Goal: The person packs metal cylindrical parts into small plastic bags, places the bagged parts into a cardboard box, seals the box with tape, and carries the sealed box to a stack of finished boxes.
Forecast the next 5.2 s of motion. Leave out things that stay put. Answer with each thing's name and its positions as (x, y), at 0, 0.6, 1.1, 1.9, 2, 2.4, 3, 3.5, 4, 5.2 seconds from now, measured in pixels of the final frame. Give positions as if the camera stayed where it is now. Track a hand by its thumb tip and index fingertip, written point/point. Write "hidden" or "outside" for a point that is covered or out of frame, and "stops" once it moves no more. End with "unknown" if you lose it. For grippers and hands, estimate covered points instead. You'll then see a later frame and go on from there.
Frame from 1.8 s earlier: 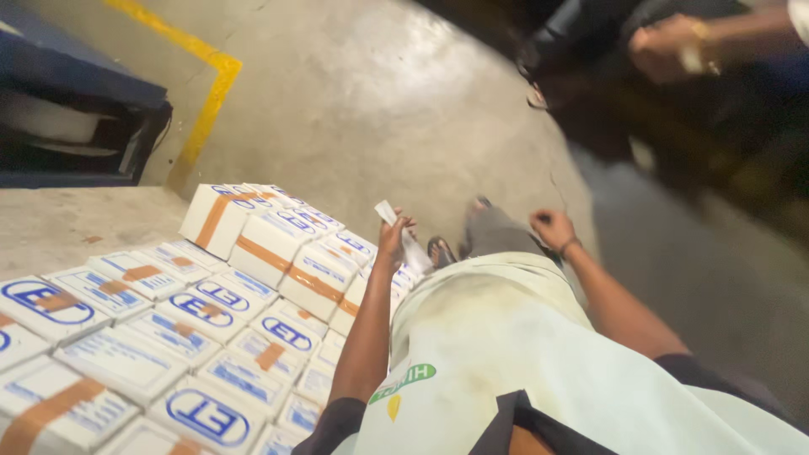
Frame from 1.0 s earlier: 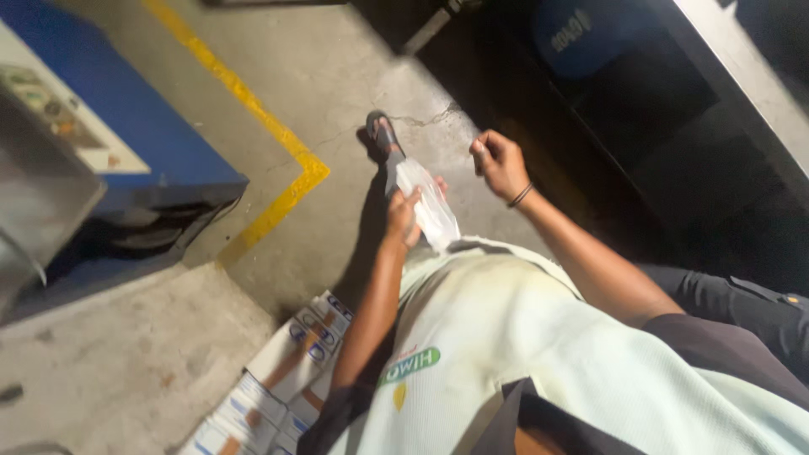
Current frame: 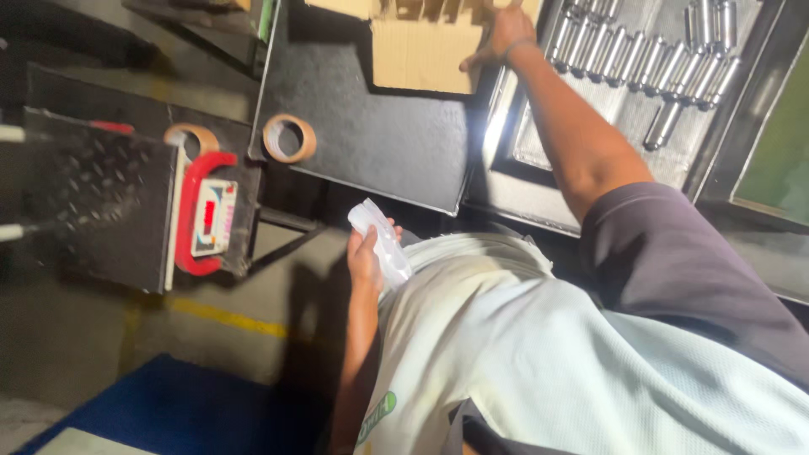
cardboard box with dividers: (430, 25) (458, 18) (462, 28) stops
clear plastic bags: (380, 240) (388, 155) (428, 156) (473, 137) (475, 132) (505, 160) (384, 154) (392, 152) (468, 162) (484, 144)
small clear plastic bag: hidden hidden (472, 183) (501, 159) (505, 152) (480, 149) (476, 36) (475, 43) (480, 47) (480, 47)
steel cylinder: (662, 125) (662, 125) (662, 125) (632, 125) (585, 143) (503, 148) (478, 39) (475, 43) (480, 48) (480, 48)
left hand: (373, 227)/(377, 212) (399, 139)/(404, 126) (449, 155)/(454, 157) (489, 140)/(480, 142) (492, 140)/(489, 141) (491, 162)/(503, 154) (410, 147)/(405, 144) (401, 132)/(407, 130) (460, 136)/(455, 144) (475, 143)/(475, 150)
right hand: (450, 63)/(479, 6) (482, 96)/(506, 76) (492, 170)/(486, 177) (619, 129)/(614, 143) (588, 144)/(571, 155) (513, 162)/(512, 143) (472, 37)/(482, 21) (469, 43)/(488, 40) (482, 158)/(492, 160) (559, 162)/(542, 168)

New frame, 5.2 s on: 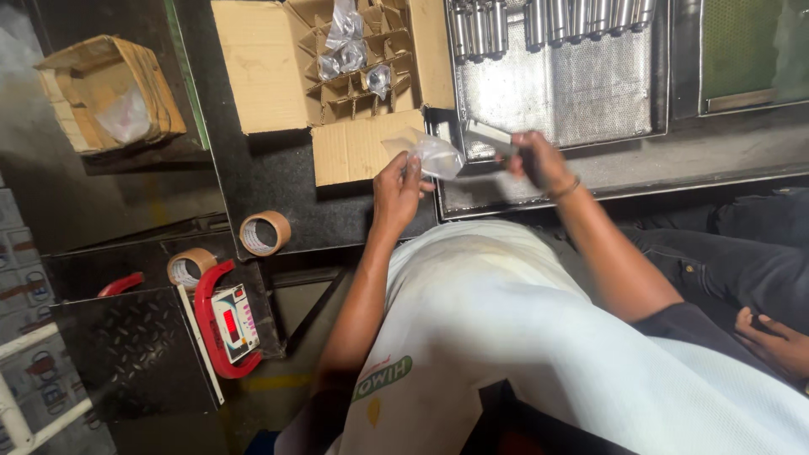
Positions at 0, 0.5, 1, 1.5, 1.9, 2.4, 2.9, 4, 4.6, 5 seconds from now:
cardboard box with dividers: (356, 70) (356, 70) (356, 70) (356, 70) (356, 70) (356, 70) (379, 48) (360, 67) stops
clear plastic bags: (430, 154) (430, 192) (391, 157) (362, 61) (411, 41) (428, 79) (375, 63) (421, 70) (417, 88) (360, 94)
steel cylinder: (493, 135) (431, 176) (394, 159) (364, 63) (408, 42) (428, 83) (385, 72) (420, 69) (414, 89) (356, 97)
bundle of clear plastic bags: (124, 116) (124, 116) (124, 116) (124, 116) (124, 116) (124, 116) (124, 116) (113, 105) (131, 95) (287, 166)
left hand: (419, 158)/(425, 163) (423, 160)/(435, 172) (350, 179)/(369, 186) (363, 225)/(373, 229) (288, 228)/(298, 231) (308, 187)/(314, 188) (372, 92)/(370, 85) (144, 95)/(119, 76) (136, 85)/(146, 77) (297, 164)/(302, 150)
right hand: (511, 134)/(499, 146) (446, 147)/(430, 160) (413, 151)/(408, 140) (375, 68)/(369, 54) (433, 46)/(438, 44) (452, 52)/(447, 56) (385, 61)/(395, 48) (416, 76)/(440, 55) (431, 85)/(442, 72) (340, 176)/(345, 167)

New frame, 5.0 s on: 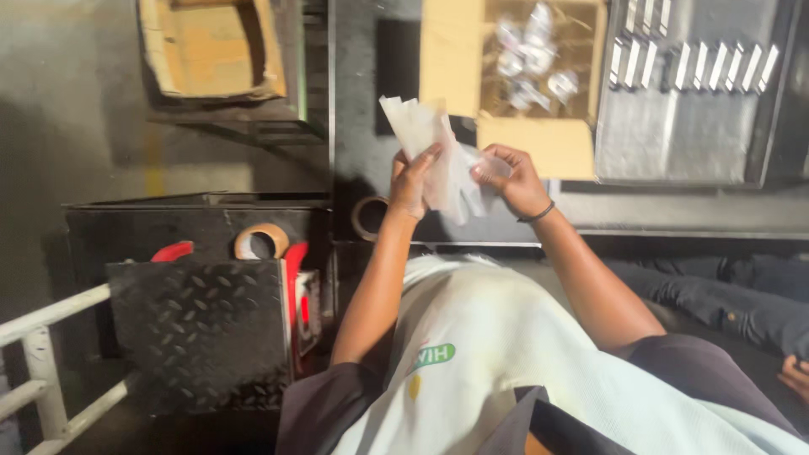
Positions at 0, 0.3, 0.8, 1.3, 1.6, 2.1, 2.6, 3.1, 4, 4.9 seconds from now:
bundle of clear plastic bags: (427, 152) (450, 187) (534, 191) (548, 173) (552, 174) (545, 156) (558, 178) (462, 120) (477, 99) (480, 166)
small clear plastic bag: hidden (561, 200) (581, 215) (569, 179) (581, 165) (557, 161) (535, 161) (550, 168) (504, 102) (504, 116)
steel cylinder: hidden hidden hidden (666, 75) (636, 69) (592, 155) (548, 164) (561, 166) (505, 104) (504, 116)
left hand: (436, 151)/(438, 138) (458, 185)/(457, 171) (552, 204)/(541, 199) (556, 181)/(540, 182) (564, 174)/(552, 166) (549, 162)/(540, 154) (553, 196)/(555, 177) (471, 126)/(460, 123) (483, 100)/(467, 79) (473, 141)/(482, 135)
right hand: (474, 171)/(478, 164) (590, 189)/(593, 189) (601, 216)/(614, 200) (597, 107)/(611, 87) (620, 68)/(618, 88) (606, 169)/(596, 171) (579, 184)/(579, 170) (560, 175)/(555, 163) (484, 118)/(495, 110) (512, 177)/(516, 164)

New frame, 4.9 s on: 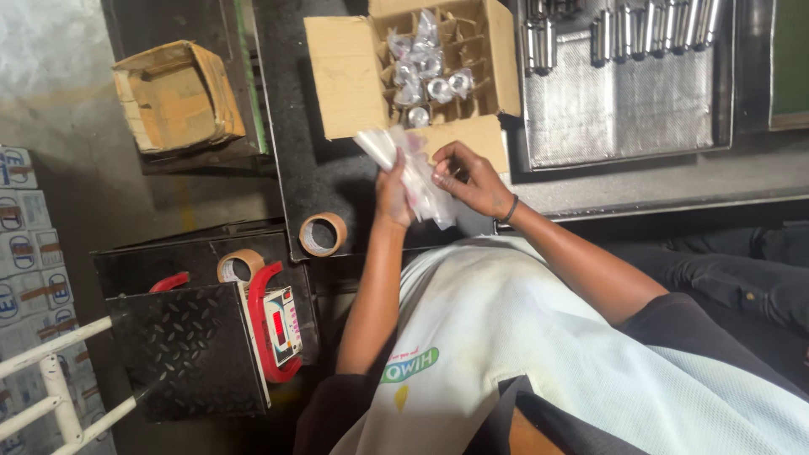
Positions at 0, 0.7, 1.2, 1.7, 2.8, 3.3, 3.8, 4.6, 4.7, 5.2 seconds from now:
bundle of clear plastic bags: (407, 171) (450, 185) (452, 164) (479, 177) (516, 171) (483, 182) (485, 178) (445, 182) (419, 154) (419, 145)
small clear plastic bag: hidden (509, 184) (506, 193) (529, 180) (553, 205) (518, 181) (517, 186) (500, 181) (493, 141) (448, 113)
steel cylinder: hidden hidden hidden hidden (567, 135) (567, 135) (565, 115) (504, 175) (495, 141) (448, 113)
left hand: (399, 148)/(412, 139) (475, 174)/(473, 163) (465, 179)/(473, 154) (502, 170)/(502, 152) (542, 170)/(540, 169) (489, 176)/(486, 178) (503, 167)/(494, 174) (459, 154)/(460, 162) (428, 130)/(422, 131) (434, 117)/(425, 119)
right hand: (439, 176)/(444, 163) (501, 169)/(505, 168) (530, 152)/(530, 153) (534, 153)/(534, 154) (560, 172)/(556, 145) (520, 181)/(527, 142) (576, 128)/(568, 141) (508, 179)/(494, 163) (498, 153)/(499, 130) (468, 146)/(460, 123)

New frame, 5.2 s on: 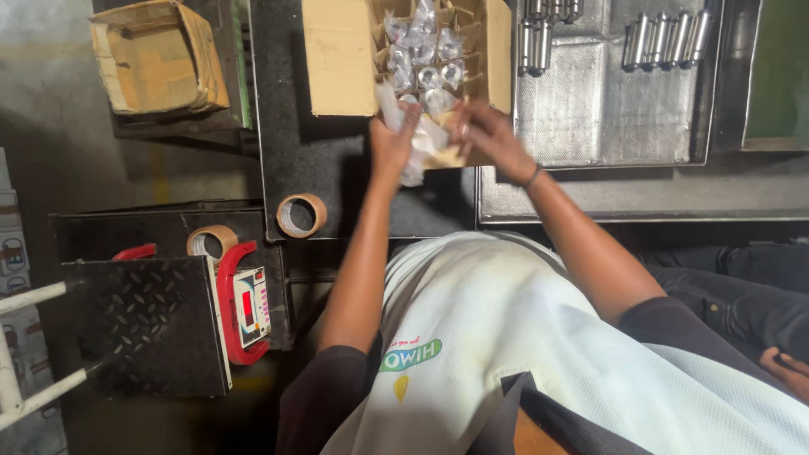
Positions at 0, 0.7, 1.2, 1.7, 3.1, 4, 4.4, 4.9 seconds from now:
bundle of clear plastic bags: (407, 133) (477, 154) (478, 192) (465, 159) (463, 172) (447, 192) (431, 178) (490, 183)
small clear plastic bag: hidden (543, 131) (519, 164) (536, 133) (514, 180) (458, 105) stops
steel cylinder: hidden hidden hidden hidden (513, 177) (458, 105) stops
small clear plastic bag: hidden hidden hidden hidden hidden hidden (516, 192) (511, 211)
left hand: (424, 106)/(415, 108) (504, 155)/(499, 146) (506, 174)/(506, 165) (492, 156)/(490, 157) (487, 159)/(491, 161) (449, 170)/(460, 162) (434, 158)/(439, 155) (514, 170)/(507, 175)
right hand: (455, 139)/(450, 116) (565, 136)/(562, 130) (529, 197)/(511, 163) (545, 131)/(542, 132) (512, 167)/(498, 151) (462, 183)/(465, 181) (512, 176)/(514, 180) (514, 183)/(511, 150)

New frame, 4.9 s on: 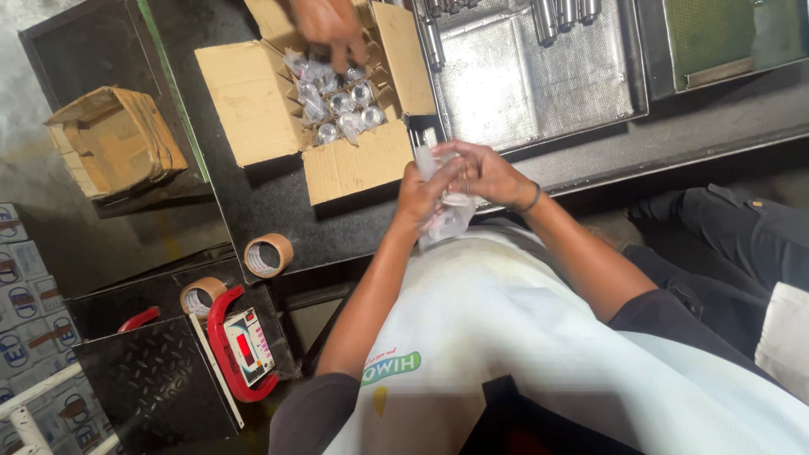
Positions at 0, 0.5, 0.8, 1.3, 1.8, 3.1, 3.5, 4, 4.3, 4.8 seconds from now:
bundle of clear plastic bags: (430, 183) (386, 192) (388, 185) (379, 202) (354, 212) (454, 175) (492, 165) (495, 191) (470, 179) (448, 154)
small clear plastic bag: (451, 209) (411, 171) (403, 159) (420, 188) (398, 147) (391, 117) stops
steel cylinder: (434, 44) (434, 37) (454, 161) (427, 191) (414, 153) (391, 117) stops
left hand: (448, 165)/(446, 171) (396, 178)/(391, 187) (396, 177)/(396, 180) (375, 171)/(381, 181) (343, 185)/(359, 193) (414, 178)/(414, 160) (439, 168)/(436, 166) (467, 189)/(461, 186) (470, 160)/(464, 173) (435, 166)/(427, 180)
right hand: (452, 178)/(442, 146) (414, 46)/(436, 61) (457, 144)/(449, 155) (430, 164)/(418, 165) (419, 132)/(406, 141) (455, 157)/(453, 161) (495, 142)/(494, 159) (498, 154)/(495, 159) (482, 161)/(472, 125) (527, 11)/(540, 39)

